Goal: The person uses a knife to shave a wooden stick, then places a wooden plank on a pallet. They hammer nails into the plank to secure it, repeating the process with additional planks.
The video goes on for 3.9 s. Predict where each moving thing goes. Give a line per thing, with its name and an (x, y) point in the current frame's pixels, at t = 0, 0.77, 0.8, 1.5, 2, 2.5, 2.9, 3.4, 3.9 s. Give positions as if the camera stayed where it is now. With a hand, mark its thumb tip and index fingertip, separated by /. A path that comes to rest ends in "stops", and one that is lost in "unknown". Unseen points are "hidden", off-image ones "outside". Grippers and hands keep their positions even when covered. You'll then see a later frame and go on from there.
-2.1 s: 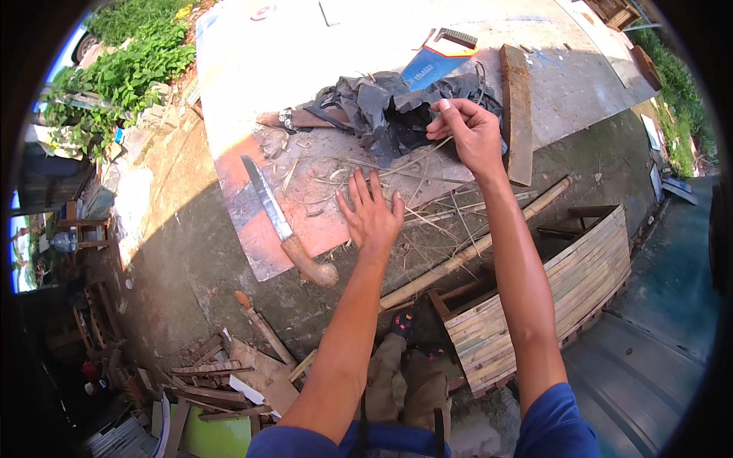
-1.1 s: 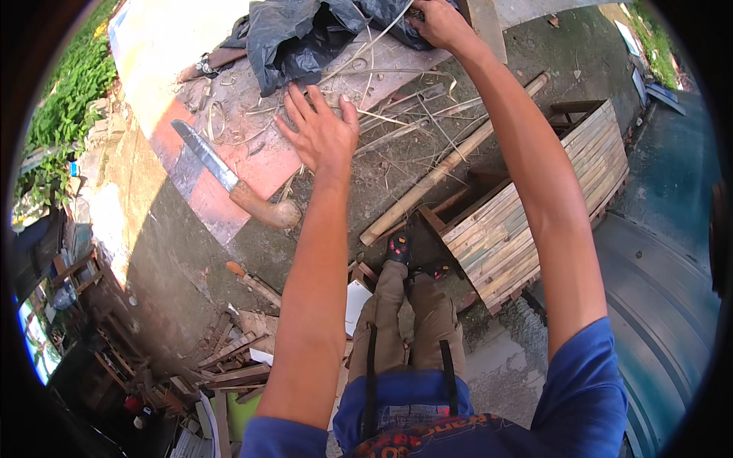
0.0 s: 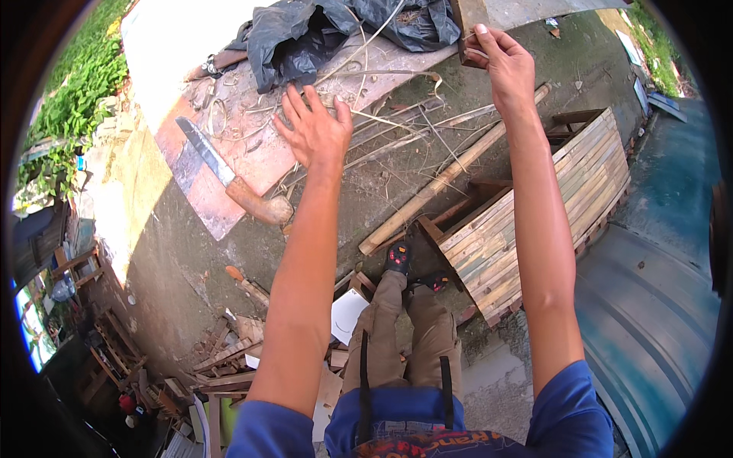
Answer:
claw hammer with wooden handle: (391, 239) (391, 239) (391, 239) (388, 231) (394, 227) (407, 235) (416, 263) (443, 336) (448, 338)
small metal nail: (468, 37) (425, 271) (425, 270) (418, 251) (401, 271) (361, 314) (410, 318) (493, 282) (501, 301)
left hand: (337, 100)/(304, 84) (423, 276)/(422, 269) (422, 272)/(422, 266) (416, 252)/(415, 246) (396, 278)/(395, 271) (358, 313)/(358, 310) (408, 319)/(410, 316) (495, 283)/(496, 277) (501, 305)/(502, 299)
right hand: (479, 33)/(469, 34) (430, 271)/(426, 269) (429, 269)/(425, 267) (383, 222)/(380, 231) (389, 225)/(392, 227) (401, 233)/(407, 231) (414, 259)/(423, 254) (449, 327)/(452, 323) (453, 333)/(454, 325)

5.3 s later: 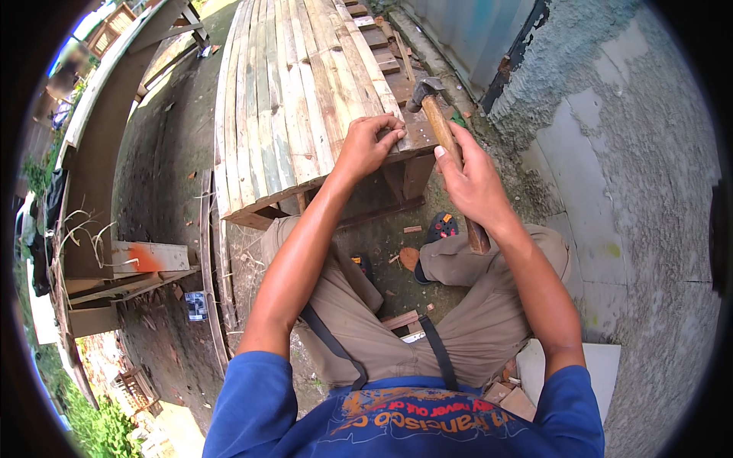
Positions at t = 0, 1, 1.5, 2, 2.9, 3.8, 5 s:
claw hammer with wooden handle: (448, 147) (463, 159) (458, 158) (439, 157) (443, 156) (473, 153) (453, 133)
left hand: (403, 133)/(398, 127) (400, 130)/(397, 129) (400, 131)/(396, 129) (403, 135)/(397, 132) (403, 136)/(398, 132) (403, 134)/(398, 129) (395, 98)/(381, 74)
right hand: (440, 152)/(443, 127) (449, 151)/(456, 139) (444, 152)/(453, 136) (434, 157)/(439, 133) (435, 151)/(442, 131) (464, 151)/(460, 143) (450, 138)/(445, 129)

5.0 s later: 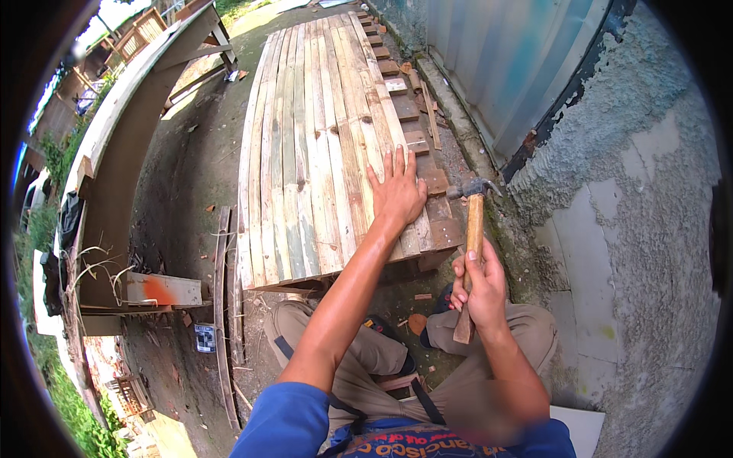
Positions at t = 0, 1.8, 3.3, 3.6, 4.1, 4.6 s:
claw hammer with wooden handle: (474, 240) (465, 288) (463, 272) (462, 274) (464, 269) (451, 266)
right hand: (471, 249)/(467, 231) (460, 301)/(449, 293) (453, 291)/(458, 270) (452, 296)/(455, 277) (454, 291)/(456, 272) (448, 286)/(449, 271)

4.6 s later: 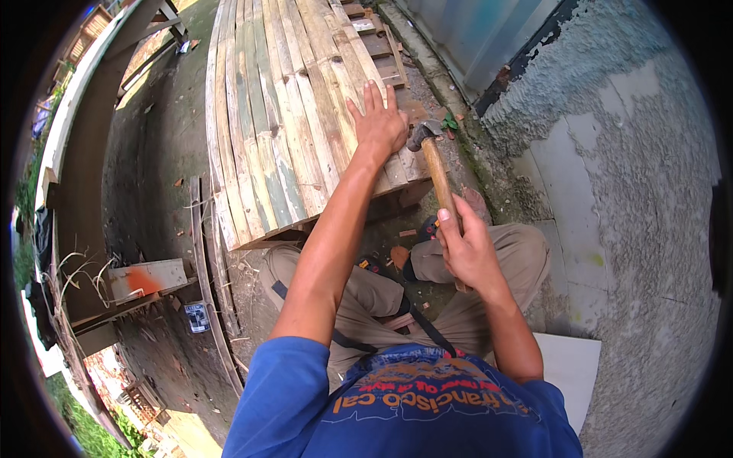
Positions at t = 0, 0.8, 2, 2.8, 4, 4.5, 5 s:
claw hammer with wooden handle: (442, 192) (466, 183) (455, 188) (444, 198) (442, 202) (484, 191) (454, 189)
right hand: (443, 212)/(439, 198) (454, 212)/(451, 193) (451, 216)/(454, 200) (447, 225)/(447, 214) (447, 228)/(445, 233) (462, 222)/(457, 226) (444, 217)/(440, 213)

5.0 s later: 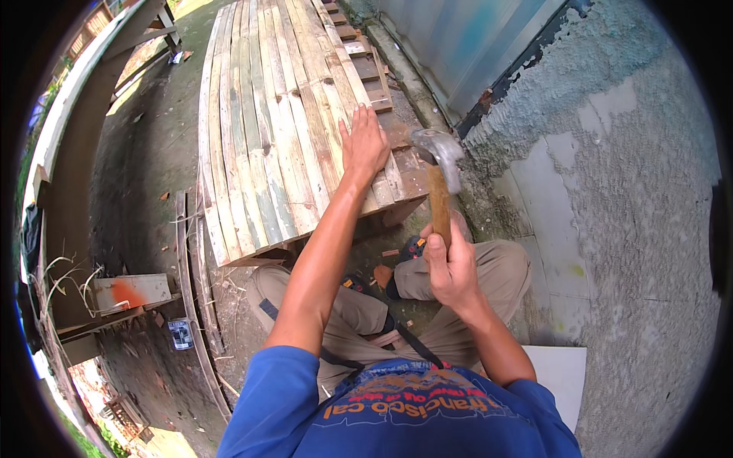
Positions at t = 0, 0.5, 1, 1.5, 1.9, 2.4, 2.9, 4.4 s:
claw hammer with wooden handle: (440, 208) (427, 162) (429, 182) (418, 187) (418, 200) (419, 210) (412, 222) (439, 165)
right hand: (431, 235)/(426, 231) (442, 178)/(450, 178) (452, 208)/(454, 193) (453, 214)/(439, 180) (451, 241)/(440, 199) (445, 260)/(440, 216) (433, 269)/(431, 231) (461, 195)/(459, 214)

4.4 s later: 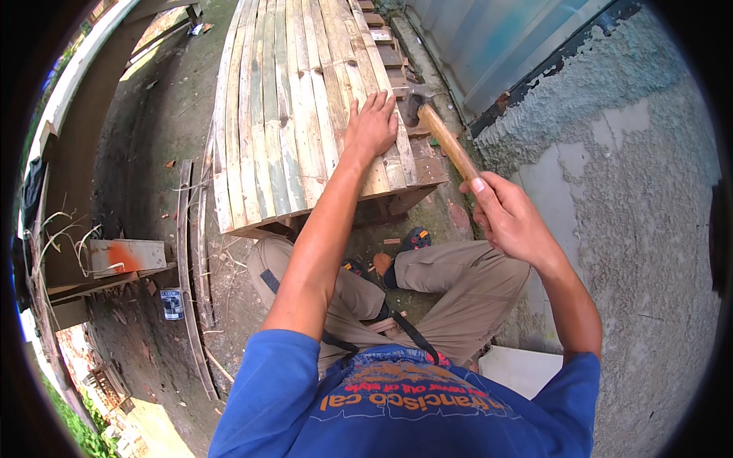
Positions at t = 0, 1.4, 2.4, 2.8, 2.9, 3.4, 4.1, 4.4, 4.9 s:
claw hammer with wooden handle: (456, 153) (538, 160) (483, 187) (491, 193) (522, 209) (437, 208) (454, 200) (434, 213) (456, 229)
right hand: (475, 184)/(470, 204) (543, 193)/(517, 219) (478, 229)/(461, 245) (487, 229)/(464, 244) (486, 230)/(464, 238) (453, 233)/(442, 248) (464, 233)/(446, 253) (459, 243)/(445, 255) (449, 245)/(440, 261)

